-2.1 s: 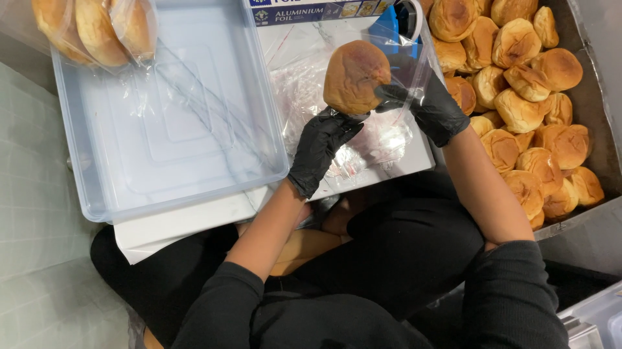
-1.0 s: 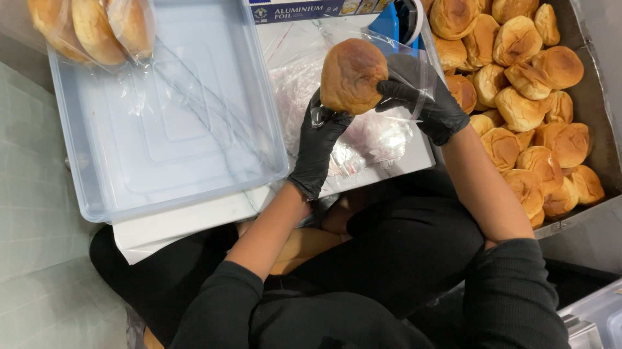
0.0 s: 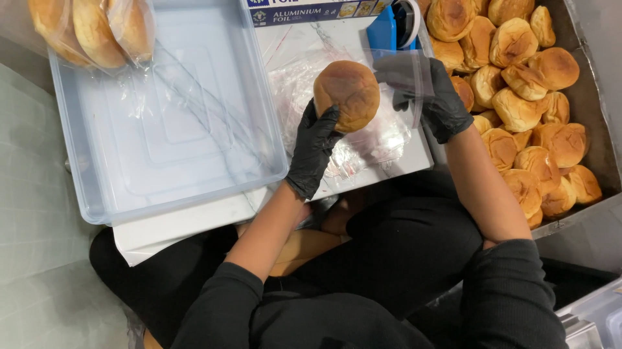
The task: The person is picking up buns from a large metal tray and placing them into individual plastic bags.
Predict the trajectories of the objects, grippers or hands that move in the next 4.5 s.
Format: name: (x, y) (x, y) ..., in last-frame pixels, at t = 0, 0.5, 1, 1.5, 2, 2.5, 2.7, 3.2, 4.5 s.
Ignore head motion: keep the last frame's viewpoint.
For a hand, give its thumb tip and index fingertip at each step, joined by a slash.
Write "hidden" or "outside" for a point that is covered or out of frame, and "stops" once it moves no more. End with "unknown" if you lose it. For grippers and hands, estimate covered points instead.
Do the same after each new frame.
bun in clear plastic bag: (348, 95) (338, 93) (341, 105) (325, 99) (275, 93) (298, 92) (305, 102) (304, 106) (315, 96)
left hand: (336, 109)/(332, 89) (327, 113)/(326, 91) (328, 113)/(328, 98) (317, 124)/(307, 86) (281, 123)/(263, 87) (303, 121)/(305, 98) (280, 100)/(280, 75) (262, 75)/(247, 56) (251, 102)/(244, 95)
right hand: (390, 77)/(376, 72) (440, 50)/(429, 46) (400, 118)/(408, 93) (437, 96)/(440, 86) (365, 83)/(358, 41) (315, 108)/(325, 50) (323, 114)/(334, 59) (318, 118)/(326, 64) (326, 105)/(333, 63)

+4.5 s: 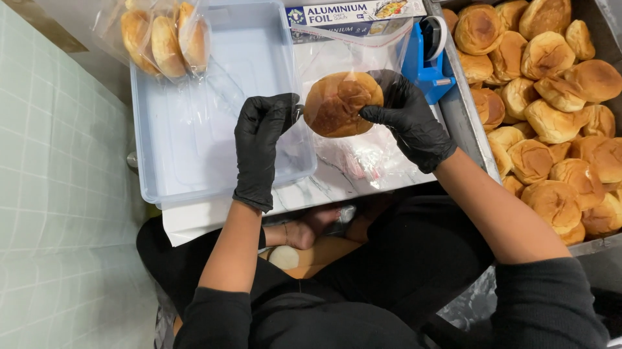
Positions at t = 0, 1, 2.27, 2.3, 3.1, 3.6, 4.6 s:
bun in clear plastic bag: (343, 103) (314, 91) (324, 105) (323, 103) (328, 109) (330, 112) (356, 89)
left hand: (287, 108)/(282, 101) (306, 101)/(277, 72) (310, 115)/(296, 83) (309, 114)/(295, 83) (293, 102)/(297, 87) (280, 96)/(288, 88) (303, 116)/(311, 113)
right hand: (352, 110)/(360, 75) (347, 118)/(349, 92) (370, 80)/(371, 81) (372, 80)/(372, 80) (343, 115)/(344, 93) (343, 119)/(344, 94) (372, 96)/(374, 71)

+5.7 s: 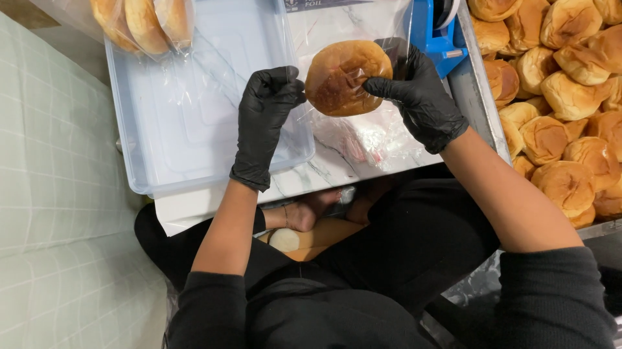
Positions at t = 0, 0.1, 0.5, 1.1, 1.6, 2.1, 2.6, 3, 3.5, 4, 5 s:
bun in clear plastic bag: (348, 77) (347, 78) (332, 85) (317, 71) (320, 75) (328, 83) (328, 80) (331, 82) (322, 81) (318, 79) (323, 83)
left hand: (297, 89)/(292, 75) (315, 102)/(301, 70) (313, 103)/(307, 82) (305, 94)/(291, 71) (306, 96)/(294, 76) (313, 101)/(303, 81) (312, 99)/(301, 73) (302, 96)/(302, 72) (300, 94)/(293, 73) (298, 92)/(290, 71) (301, 95)/(294, 74)
right hand: (366, 84)/(368, 55) (365, 85)/(367, 56) (360, 88)/(367, 71) (362, 95)/(363, 90) (381, 60)/(377, 58) (374, 61)/(378, 51) (379, 57)/(377, 55) (378, 56)/(383, 56) (370, 65)/(372, 59) (362, 87)/(363, 80) (366, 89)/(361, 62)

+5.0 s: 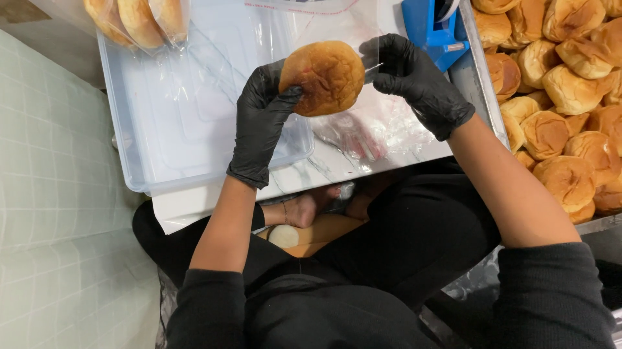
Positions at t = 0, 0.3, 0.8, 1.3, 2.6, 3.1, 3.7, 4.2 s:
bun in clear plastic bag: (322, 77) (328, 82) (335, 80) (346, 71) (352, 60) (343, 66) (332, 68) (336, 68)
left hand: (300, 89)/(292, 67) (306, 93)/(301, 72) (291, 83)/(294, 66) (292, 86)/(293, 84) (289, 85)/(289, 88) (287, 105)/(285, 94) (283, 114)/(293, 118) (274, 112)/(284, 121)
right hand: (366, 82)/(361, 54) (363, 102)/(338, 57) (355, 88)/(347, 65) (367, 80)/(358, 53) (364, 68)/(368, 34) (358, 68)/(355, 39) (345, 70)/(344, 48) (347, 69)/(349, 40)

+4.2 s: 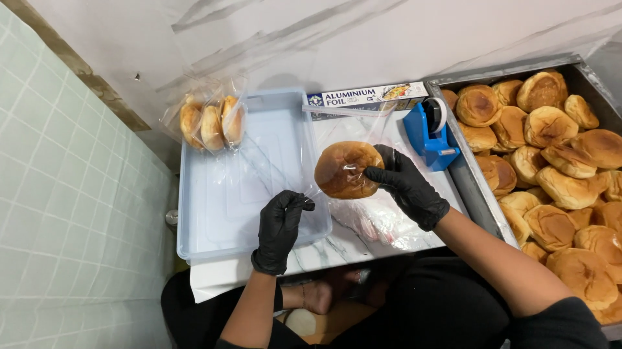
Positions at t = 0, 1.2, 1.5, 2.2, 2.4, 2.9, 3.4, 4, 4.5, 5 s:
bun in clear plastic bag: (349, 168) (327, 195) (328, 195) (329, 196) (328, 194) (323, 191) (320, 189) (319, 189) (319, 189) (323, 192)
left hand: (301, 198)/(309, 205) (318, 204)/(309, 190) (322, 205)/(312, 192) (324, 205)/(314, 193) (323, 205)/(313, 193) (316, 200)/(305, 190) (312, 199)/(302, 189) (309, 199)/(298, 187) (310, 199)/(299, 188) (315, 202)/(304, 189)
right hand: (357, 170)/(358, 150) (348, 180)/(346, 160) (362, 156)/(360, 146) (362, 159)/(364, 150) (360, 160)/(363, 152) (352, 184)/(353, 166) (350, 184)/(355, 181) (359, 193)/(361, 186) (358, 208)/(362, 203) (360, 194)/(338, 167)

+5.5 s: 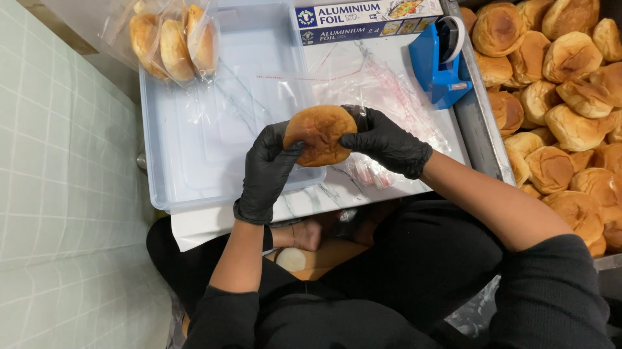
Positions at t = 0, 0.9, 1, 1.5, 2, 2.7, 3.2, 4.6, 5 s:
bun in clear plastic bag: (321, 134) (329, 132) (330, 131) (348, 116) (348, 115) (352, 106) (363, 97) (325, 147) (325, 144)
left hand: (307, 142)/(298, 129) (288, 134)/(287, 133) (285, 133)/(285, 133) (297, 138)/(295, 137) (297, 137)/(302, 140) (298, 140)/(305, 150) (353, 163)/(335, 119) (311, 159)/(305, 129) (303, 158)/(300, 135)
right hand: (332, 141)/(323, 112) (337, 135)/(333, 107) (338, 134)/(334, 107) (358, 121)/(356, 90) (357, 116)/(354, 87) (360, 109)/(360, 80) (359, 118)/(377, 80) (351, 125)/(354, 118) (353, 119)/(359, 110)

